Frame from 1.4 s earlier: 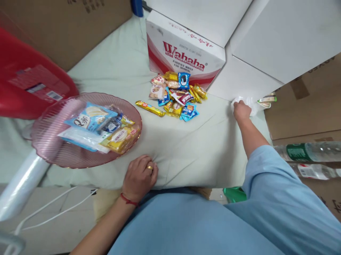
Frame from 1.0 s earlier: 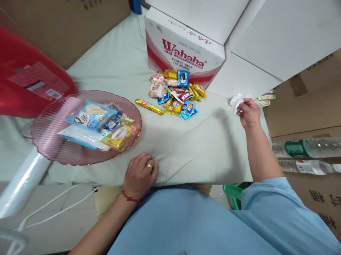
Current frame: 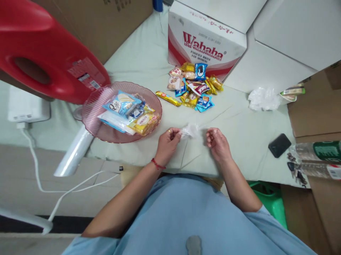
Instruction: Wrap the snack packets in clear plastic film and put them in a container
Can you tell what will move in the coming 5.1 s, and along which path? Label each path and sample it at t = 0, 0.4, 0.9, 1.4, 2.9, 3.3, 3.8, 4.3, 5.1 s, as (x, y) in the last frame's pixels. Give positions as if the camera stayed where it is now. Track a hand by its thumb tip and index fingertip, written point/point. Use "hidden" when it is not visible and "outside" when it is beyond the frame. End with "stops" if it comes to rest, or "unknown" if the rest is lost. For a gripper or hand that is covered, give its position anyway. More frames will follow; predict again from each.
clear plastic film sheet: (191, 132) (193, 132) (194, 136) (192, 134) (197, 130) (193, 133) (203, 131) (199, 134) (197, 134)
left hand: (184, 132)/(182, 134) (177, 134)/(178, 134) (182, 137)/(184, 138) (178, 127)/(177, 133) (180, 139)/(177, 134) (174, 132)/(176, 137) (182, 133)/(177, 137) (177, 139)/(174, 135) (176, 125)/(181, 125)
right hand: (211, 130)/(208, 132) (204, 129)/(206, 130) (210, 129)/(207, 130) (204, 132)/(205, 132) (224, 123)/(219, 124) (207, 124)/(208, 123) (235, 133)/(239, 132) (189, 126)/(186, 125) (190, 127)/(187, 126)

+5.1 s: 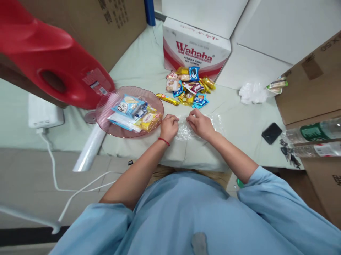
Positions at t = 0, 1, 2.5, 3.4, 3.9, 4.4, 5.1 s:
clear plastic film sheet: (196, 127) (196, 128) (189, 126) (183, 121) (193, 123) (196, 125) (199, 122)
left hand: (176, 122)/(181, 122) (184, 138)/(184, 126) (179, 146)/(181, 139) (178, 137)/(183, 131) (185, 135)/(185, 126) (177, 136)/(183, 135) (188, 133)/(193, 127)
right hand: (189, 121)/(186, 122) (210, 135)/(212, 133) (197, 122)/(198, 118) (196, 113)/(196, 116) (215, 117)/(215, 118) (216, 123)/(213, 121) (194, 132)/(189, 129)

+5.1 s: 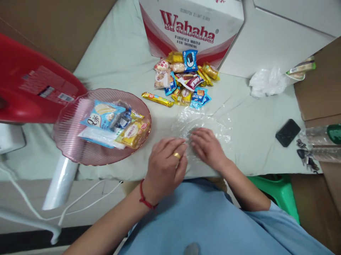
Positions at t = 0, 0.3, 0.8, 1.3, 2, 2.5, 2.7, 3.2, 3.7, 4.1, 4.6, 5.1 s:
clear plastic film sheet: (198, 136) (195, 143) (197, 144) (197, 145) (194, 144) (194, 144) (194, 144) (194, 144) (194, 144) (196, 144) (196, 136) (195, 145)
brown and white snack packet: (190, 81) (190, 81) (190, 81) (190, 81) (204, 87) (207, 176) (207, 176) (218, 148) (196, 137) (197, 136) (197, 136) (201, 135)
left hand: (184, 152)/(191, 142) (191, 134)/(192, 122) (187, 132)/(187, 114) (179, 139)/(179, 126) (178, 144)/(176, 128) (179, 144)/(176, 127) (178, 144)/(176, 127) (178, 143)/(176, 126) (177, 144)/(174, 126) (166, 173)/(181, 160) (173, 146)/(175, 146) (175, 158)/(179, 143)
right hand: (193, 144)/(187, 139) (189, 151)/(182, 148) (221, 130)/(223, 116) (226, 142)/(224, 131) (210, 85)/(203, 80) (211, 114)/(205, 113) (214, 151)/(215, 143) (216, 157)/(209, 139) (199, 145)/(194, 127) (218, 169)/(215, 163) (220, 139)/(220, 144) (205, 143)/(199, 128)

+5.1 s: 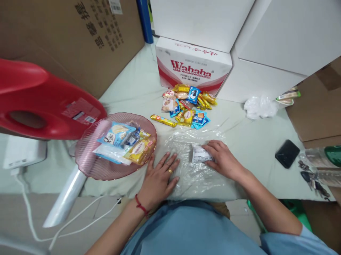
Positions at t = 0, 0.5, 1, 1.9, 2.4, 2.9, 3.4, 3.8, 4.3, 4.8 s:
clear plastic film sheet: (196, 163) (196, 163) (197, 149) (193, 146) (195, 149) (196, 155) (195, 155) (206, 152) (204, 155) (192, 151)
brown and white snack packet: (201, 154) (199, 157) (199, 157) (201, 158) (200, 156) (199, 155) (198, 155) (204, 153) (199, 154) (192, 152)
left hand: (176, 176)/(181, 161) (164, 197)/(178, 189) (171, 154)/(173, 158) (193, 168)/(203, 157) (193, 164)/(202, 157) (174, 158)/(174, 153) (180, 153)/(178, 152) (204, 162)/(204, 152) (196, 165)/(203, 152) (195, 167)/(201, 157)
right hand: (205, 161)/(199, 147) (222, 188)/(218, 168) (224, 156)/(220, 156) (200, 151)/(193, 149) (200, 141)/(196, 140) (204, 164)/(191, 156) (202, 163)/(190, 157) (206, 171)/(198, 166) (218, 157)/(218, 156) (195, 149)/(194, 150)

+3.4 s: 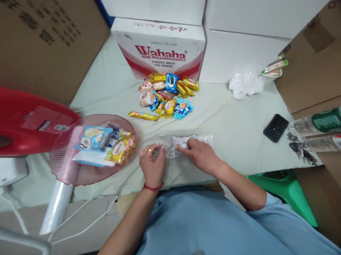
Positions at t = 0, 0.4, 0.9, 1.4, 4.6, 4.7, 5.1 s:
clear plastic film sheet: (181, 145) (191, 141) (190, 144) (177, 142) (114, 132) stops
brown and white snack packet: (184, 145) (188, 142) (185, 144) (177, 143) (114, 132) stops
clear plastic film sheet: hidden hidden hidden hidden (251, 82) (241, 90) (193, 127)
left hand: (163, 146)/(163, 145) (188, 151)/(189, 141) (183, 155)/(189, 141) (182, 157)/(187, 146) (162, 166)/(166, 158) (161, 166)/(165, 159) (173, 149)/(179, 155)
right hand: (189, 152)/(176, 148) (192, 159)/(184, 156) (204, 144)/(205, 142) (179, 139)/(179, 141) (264, 71)/(264, 76) unknown

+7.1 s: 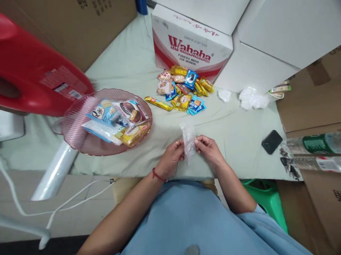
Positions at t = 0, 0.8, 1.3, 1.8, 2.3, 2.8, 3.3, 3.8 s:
clear plastic film sheet: (189, 141) (196, 134) (200, 134) (196, 137) (190, 131) (177, 127) (181, 127) (181, 125)
left hand: (190, 144)/(189, 149) (188, 132)/(183, 135) (192, 117)/(186, 123) (184, 114)/(178, 123) (177, 121)/(174, 127) (164, 119)/(170, 123) (165, 117)/(176, 115) (165, 109)/(177, 108)
right hand: (194, 140)/(195, 145) (203, 138)/(202, 143) (222, 124)/(213, 124) (211, 128)/(202, 119) (208, 124)/(206, 127) (186, 141)/(188, 129) (191, 133)/(188, 133) (203, 126)/(199, 133)

